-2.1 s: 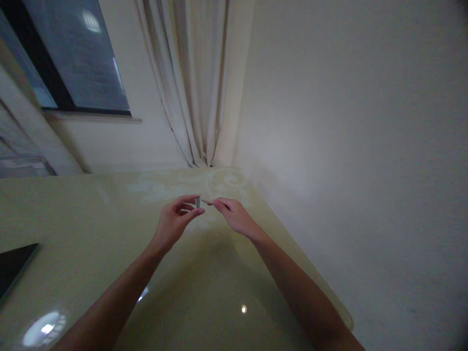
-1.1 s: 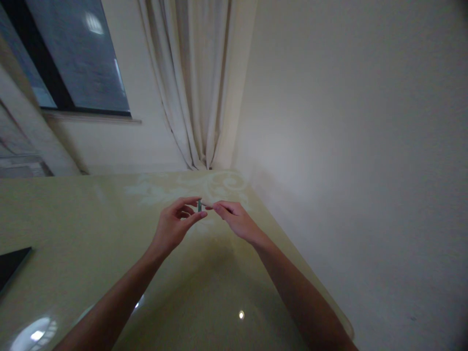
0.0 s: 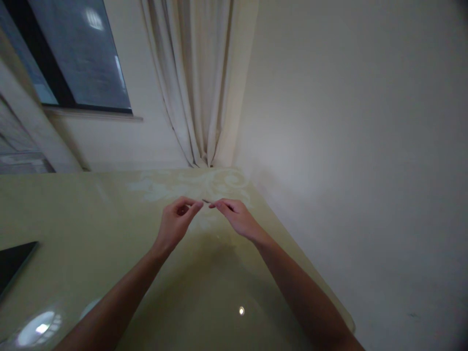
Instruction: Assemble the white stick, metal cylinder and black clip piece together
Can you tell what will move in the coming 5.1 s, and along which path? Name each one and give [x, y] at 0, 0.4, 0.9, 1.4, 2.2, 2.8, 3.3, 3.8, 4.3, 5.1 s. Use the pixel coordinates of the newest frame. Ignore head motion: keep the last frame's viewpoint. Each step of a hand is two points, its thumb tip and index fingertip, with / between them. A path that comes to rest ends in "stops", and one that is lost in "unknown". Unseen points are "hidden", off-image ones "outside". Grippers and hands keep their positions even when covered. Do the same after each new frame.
white toothbrush with dark bristles: [220, 205] [228, 201] [226, 202] [227, 200] [229, 209] [223, 217] [225, 213] [225, 210] [223, 205] [216, 207]
black and green razor cartridge: [190, 203] [184, 205] [184, 205] [199, 204] [204, 206] [211, 210] [213, 211] [211, 211] [202, 199] [199, 200]
left hand: [200, 202]/[198, 209] [176, 203]/[173, 207] [189, 206]/[184, 207] [196, 199]/[203, 202] [209, 208]/[209, 203] [212, 216]/[212, 203] [216, 216]/[213, 204] [214, 217]/[213, 206] [206, 205]/[203, 198] [204, 204]/[200, 195]
right hand: [216, 201]/[209, 209] [227, 194]/[221, 201] [223, 197]/[218, 204] [216, 200]/[214, 202] [212, 202]/[212, 208] [209, 207]/[206, 214] [209, 205]/[207, 214] [207, 208]/[207, 216] [219, 195]/[213, 204] [212, 200]/[206, 208]

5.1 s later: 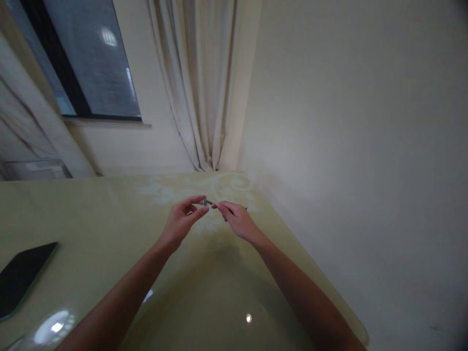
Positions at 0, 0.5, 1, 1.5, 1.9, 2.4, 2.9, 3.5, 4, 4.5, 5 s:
white toothbrush with dark bristles: [222, 210] [220, 212] [223, 209] [225, 207] [224, 207] [225, 209] [226, 211] [227, 189] [227, 192] [227, 196] [235, 230]
black and green razor cartridge: [205, 203] [204, 204] [206, 204] [206, 204] [207, 206] [206, 205] [212, 201] [219, 189] [222, 192] [226, 196] [232, 227]
left hand: [209, 207]/[206, 198] [209, 208]/[205, 198] [210, 209]/[207, 199] [210, 210]/[208, 199] [211, 211]/[208, 201] [211, 211]/[208, 199] [202, 207]/[203, 214] [197, 220]/[192, 229] [198, 221]/[194, 229] [197, 221]/[194, 228] [218, 231]/[218, 226]
right hand: [218, 203]/[211, 211] [217, 206]/[213, 216] [218, 205]/[214, 213] [219, 204]/[213, 211] [219, 204]/[213, 210] [218, 207]/[219, 219] [222, 209]/[214, 220] [223, 192]/[225, 190] unknown

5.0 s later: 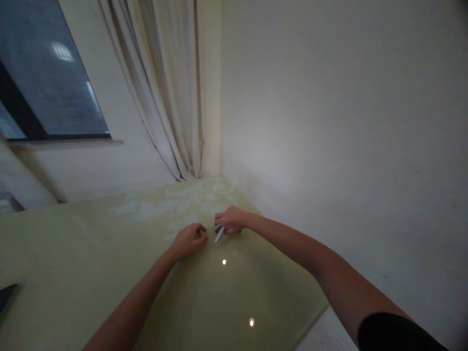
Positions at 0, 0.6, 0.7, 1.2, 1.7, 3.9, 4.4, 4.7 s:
white toothbrush with dark bristles: [221, 232] [248, 217] [246, 215] [242, 219] stops
black and green razor cartridge: [217, 229] [220, 227] [221, 225] [224, 223] [225, 224] hidden hidden [211, 225]
silver and black razor handle: [234, 223] [234, 223] [234, 223] [234, 223] [234, 223] [173, 245] stops
black and green razor cartridge: [226, 212] [226, 212] [226, 212] [226, 212] [226, 212] [169, 226] [173, 225] [175, 225]
left hand: [204, 236]/[205, 232] [218, 232]/[222, 227] [221, 229]/[223, 225] [226, 227]/[223, 221] [226, 228]/[223, 220] [173, 231]/[171, 238] [171, 225]/[165, 232] [178, 214]/[176, 215]
right hand: [224, 231]/[218, 226] [244, 215]/[239, 219] [242, 215]/[237, 215] [237, 218]/[238, 214] [242, 211]/[241, 213] unknown

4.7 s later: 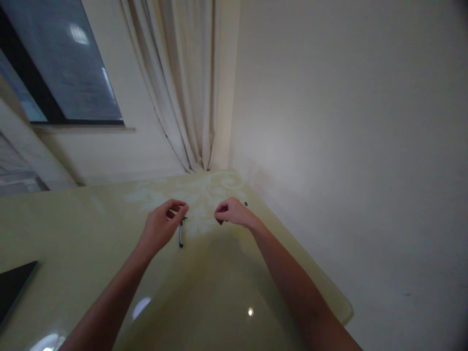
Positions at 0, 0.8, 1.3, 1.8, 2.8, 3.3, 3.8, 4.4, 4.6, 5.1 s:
white toothbrush with dark bristles: [252, 214] [252, 214] [251, 218] [247, 220] [204, 235] [194, 236] stops
black and green razor cartridge: [219, 221] [190, 218] [169, 230] [170, 229] hidden hidden hidden hidden hidden hidden
silver and black razor handle: [181, 234] [181, 234] [181, 234] [181, 234] [176, 228] [186, 218] [201, 217] [205, 212] stops
black and green razor cartridge: [184, 218] [184, 218] [184, 218] [184, 218] [176, 210] [178, 198] [198, 199] [189, 208] [190, 213] [190, 214]
left hand: [188, 208]/[185, 208] [192, 224]/[187, 215] [170, 236]/[169, 228] [173, 235]/[172, 225] [181, 225]/[177, 234] [191, 215]/[188, 221] [198, 220]/[199, 223] [196, 216]/[195, 203] [198, 221]/[197, 204] [197, 223]/[198, 206]
right hand: [218, 217]/[216, 218] [205, 211]/[208, 208] [247, 212]/[247, 207] [244, 214]/[244, 210] [202, 224]/[203, 221] [195, 219]/[196, 220] [195, 209]/[201, 217] [196, 211]/[201, 221] [198, 209]/[201, 225] [201, 212]/[205, 226]

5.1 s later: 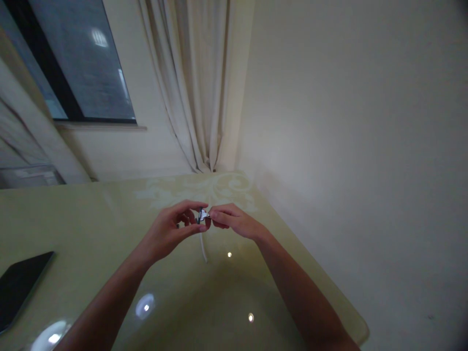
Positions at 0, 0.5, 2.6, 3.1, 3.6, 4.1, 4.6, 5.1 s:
black and green razor cartridge: hidden hidden [180, 229] [180, 229] [180, 229] [189, 209] [206, 216] [205, 213]
silver and black razor handle: [216, 216] [214, 216] [244, 190] [244, 194] [234, 201] [227, 204] [222, 208] [225, 204]
black and green razor cartridge: [200, 215] [199, 216] hidden [246, 222] [246, 222] hidden hidden hidden
right hand: [210, 214]/[213, 228] [208, 216]/[213, 229] [244, 179]/[235, 197] [244, 180]/[234, 198] [230, 187]/[224, 205] [211, 205]/[218, 212] [206, 213]/[212, 220] [207, 213]/[209, 211]

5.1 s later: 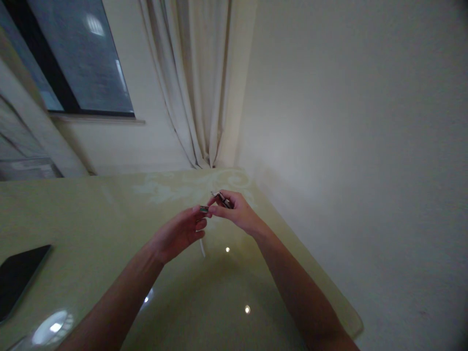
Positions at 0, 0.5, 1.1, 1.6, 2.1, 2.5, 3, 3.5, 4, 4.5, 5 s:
black and green razor cartridge: [204, 210] [205, 207] [201, 207] [207, 211] [208, 212] [207, 208] [198, 203] [194, 205] stops
silver and black razor handle: [224, 201] [226, 201] [225, 199] [222, 204] [221, 205] [220, 205] [219, 211] [211, 209] stops
left hand: [203, 209]/[207, 210] [201, 205]/[210, 205] [197, 211]/[206, 203] [210, 223]/[209, 197] [211, 219]/[208, 206] [212, 216]/[208, 198] [203, 209]/[202, 197] [199, 214]/[199, 196] [198, 214]/[199, 196] [198, 216]/[200, 196] [201, 220]/[199, 197]
right hand: [206, 210]/[208, 208] [206, 212]/[207, 205] [208, 206]/[213, 206] [207, 210]/[211, 214] [207, 211]/[206, 213] [207, 206]/[207, 212] [212, 196]/[207, 215] [206, 208]/[211, 225] [207, 207]/[206, 224] [207, 207]/[206, 224] [206, 209]/[210, 226]

